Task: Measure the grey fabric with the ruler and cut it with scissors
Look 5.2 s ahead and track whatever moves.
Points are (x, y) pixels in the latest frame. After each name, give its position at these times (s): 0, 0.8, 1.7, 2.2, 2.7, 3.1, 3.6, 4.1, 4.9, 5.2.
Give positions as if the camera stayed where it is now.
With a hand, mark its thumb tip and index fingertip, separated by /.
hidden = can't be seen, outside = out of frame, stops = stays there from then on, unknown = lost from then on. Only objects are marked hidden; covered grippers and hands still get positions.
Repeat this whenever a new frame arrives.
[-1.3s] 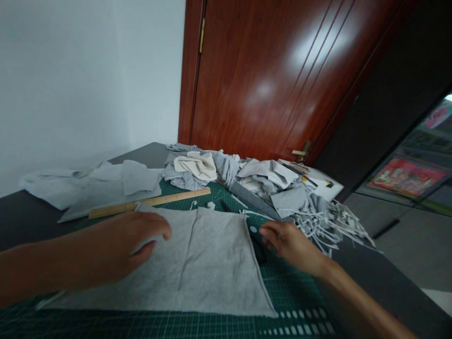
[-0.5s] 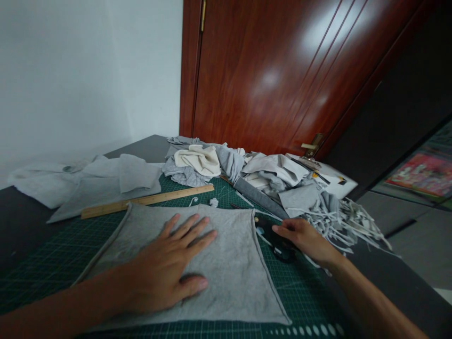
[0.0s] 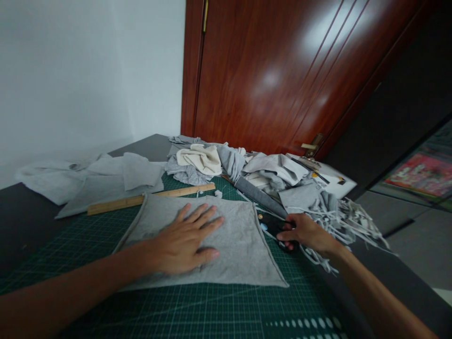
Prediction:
grey fabric piece: (199, 240) (196, 239) (200, 233) (193, 241) (199, 246) (212, 251) stops
small grey fabric scrap: (218, 194) (218, 194) (218, 194) (218, 194) (218, 194) (218, 194) (218, 194) (240, 166) hidden hidden
thin curved fabric strip: (199, 193) (199, 193) (199, 193) (199, 193) (199, 193) (199, 193) (199, 193) (199, 193) (259, 158) hidden
left hand: (216, 252)/(223, 222) (197, 274)/(220, 270) (209, 259)/(202, 275) unknown
right hand: (276, 235)/(287, 232) (220, 230)/(212, 227) (211, 229)/(207, 216) (210, 229)/(207, 216) (218, 236)/(215, 219) (226, 256)/(223, 226) (230, 207)/(228, 205) (239, 174)/(235, 171) (267, 159)/(266, 159) (271, 155)/(274, 147)

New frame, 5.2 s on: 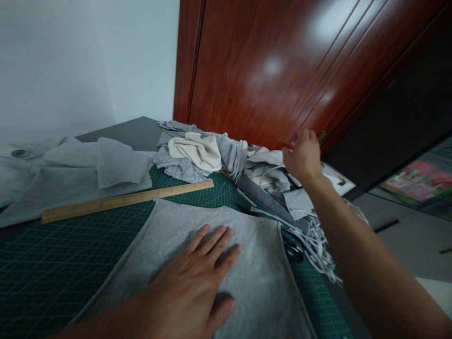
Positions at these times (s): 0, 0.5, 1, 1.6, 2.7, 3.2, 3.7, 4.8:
grey fabric piece: (210, 273) (203, 275) (201, 273) (202, 278) stops
wooden ruler: (133, 198) (133, 198) (133, 198) (133, 198) (143, 189) (158, 280) (198, 300) (199, 273)
left hand: (229, 302)/(242, 254) (220, 307)/(238, 259) (221, 308)/(237, 258) (216, 301)/(229, 268) (194, 181)/(197, 184) (220, 184)/(211, 184) (217, 223)/(205, 219) (207, 248)/(216, 229)
right hand: (282, 152)/(286, 142) (210, 216)/(221, 213) (213, 209)/(215, 200) (205, 271)/(214, 228) unknown

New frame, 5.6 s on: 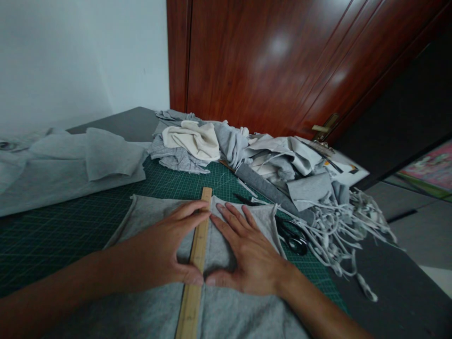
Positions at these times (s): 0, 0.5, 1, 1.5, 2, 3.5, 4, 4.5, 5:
left hand: (201, 282)/(211, 214) (202, 279)/(214, 211) (202, 279)/(214, 210) (207, 279)/(217, 213) (203, 283)/(216, 210) (195, 275)/(211, 208) (193, 277)/(211, 207) (193, 277)/(212, 207) (197, 283)/(214, 210)

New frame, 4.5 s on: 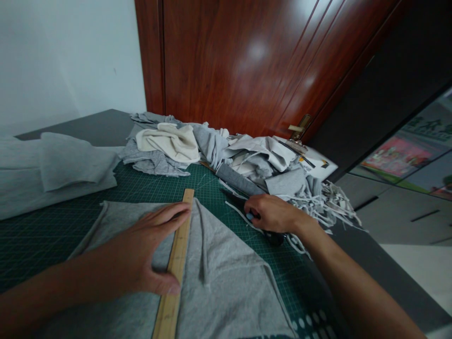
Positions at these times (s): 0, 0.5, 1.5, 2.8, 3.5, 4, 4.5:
blue tailor's chalk: (250, 217) hidden hidden (183, 287) (179, 305) (175, 322) outside
left hand: (171, 284)/(190, 210) (174, 290)/(193, 213) (172, 291)/(191, 226) (173, 291)/(193, 229) (175, 292)/(192, 231) (171, 310)/(193, 231) (170, 306)/(193, 230)
right hand: (254, 218)/(247, 216) (234, 218)/(231, 222) (187, 298)/(176, 293) (168, 313)/(164, 302) outside/(170, 306) outside/(169, 320) outside

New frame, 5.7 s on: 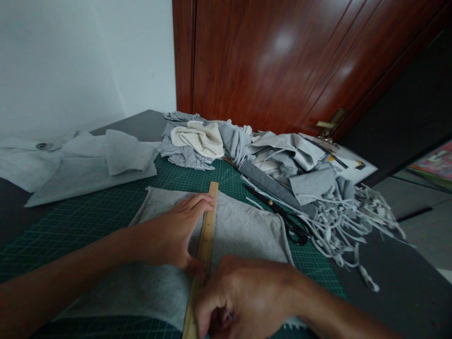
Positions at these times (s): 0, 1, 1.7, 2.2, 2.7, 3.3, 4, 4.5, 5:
wooden ruler: (204, 253) (204, 253) (204, 253) (204, 253) (204, 253) (205, 248) (171, 190) (128, 188) (128, 188)
black scissors: (284, 216) (284, 216) (284, 216) (284, 216) (284, 216) (284, 216) (284, 214) (293, 209) (295, 270)
blue tailor's chalk: hidden (212, 244) (217, 196) (221, 181) (219, 188) (229, 173) stops
left hand: (202, 273)/(217, 213) (204, 283)/(217, 210) (205, 278)/(218, 212) (204, 273)/(217, 212) (204, 274)/(217, 212) (205, 265)/(217, 222) (188, 200)/(207, 176) (159, 310)/(176, 288) unknown
right hand: outside (210, 259)/(214, 245) (215, 204)/(221, 195) (215, 185)/(224, 179) (217, 191)/(221, 186) (282, 197)/(279, 201) (300, 232)/(281, 203) (303, 222)/(292, 216) (263, 271)/(263, 238)

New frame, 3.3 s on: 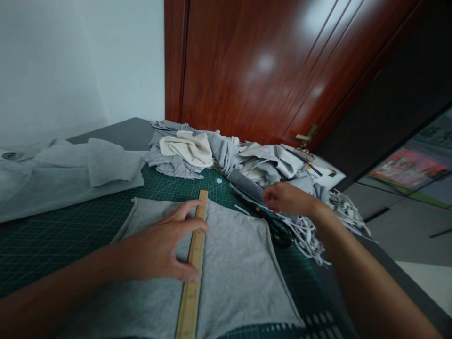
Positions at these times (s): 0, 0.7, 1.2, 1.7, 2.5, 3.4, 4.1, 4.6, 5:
grey fabric piece: (201, 266) (201, 266) (201, 266) (201, 266) (201, 266) (197, 173) (197, 124) (208, 121) (215, 128)
wooden ruler: (195, 260) (161, 202) (120, 200) stops
black scissors: (270, 221) (270, 219) (277, 214) (275, 263) (225, 252) (265, 184) (229, 216) (231, 215) (237, 212)
left hand: (196, 276)/(208, 232) (179, 210)/(198, 187) (149, 328)/(167, 301) unknown
right hand: (269, 205)/(266, 209) (285, 237)/(268, 210) (288, 227)/(278, 222) (253, 275)/(252, 244) (223, 300)/(229, 257) (248, 203)/(255, 189) (214, 243)/(216, 221) (213, 242)/(220, 214) (219, 235)/(226, 211)

